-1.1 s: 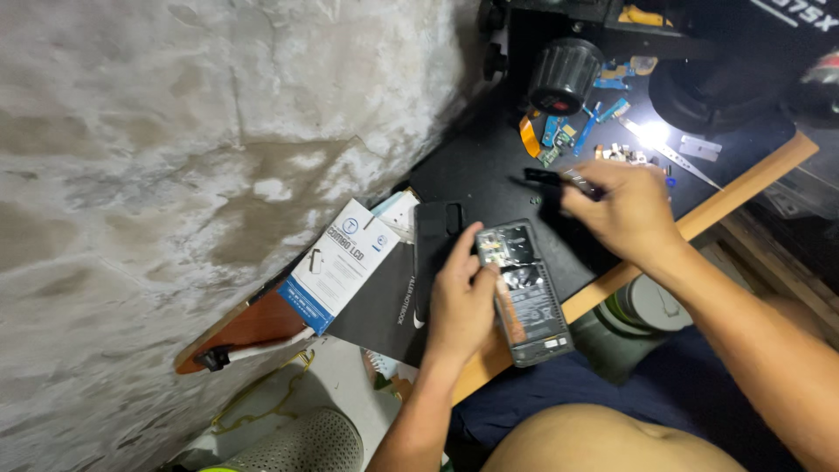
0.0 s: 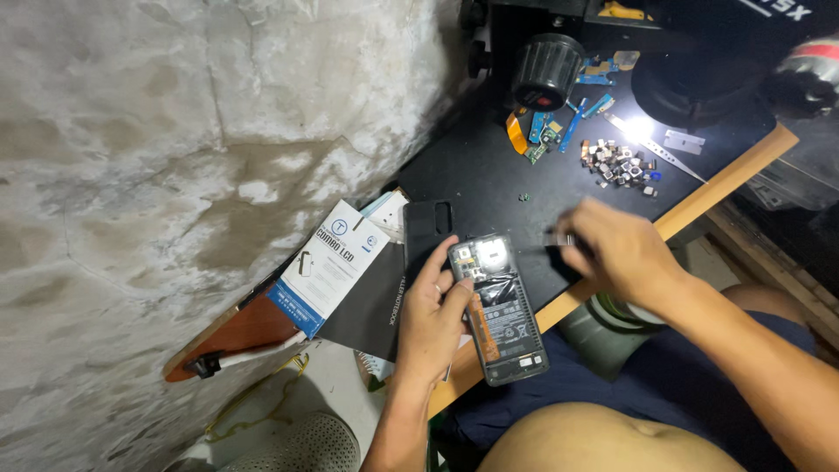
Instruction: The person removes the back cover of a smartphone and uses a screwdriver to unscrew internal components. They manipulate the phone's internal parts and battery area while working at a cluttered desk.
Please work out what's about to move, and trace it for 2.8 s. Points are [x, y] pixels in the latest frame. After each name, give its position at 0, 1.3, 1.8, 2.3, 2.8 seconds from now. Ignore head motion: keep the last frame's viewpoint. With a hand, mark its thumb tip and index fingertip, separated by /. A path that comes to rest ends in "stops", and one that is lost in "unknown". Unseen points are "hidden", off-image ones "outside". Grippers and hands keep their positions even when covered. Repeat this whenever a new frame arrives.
opened smartphone: [498, 309] [535, 295] stops
dark metal tweezers: [561, 240] [560, 254] [553, 256] [557, 255] [544, 248]
left hand: [469, 283]/[458, 237] [511, 273]/[499, 223] [510, 273]/[496, 224] [512, 273]/[502, 223] [512, 277]/[502, 230]
right hand: [565, 252]/[564, 230] [587, 282]/[569, 255] [584, 286]/[558, 263] [555, 274]/[577, 256] [547, 260]/[556, 244]

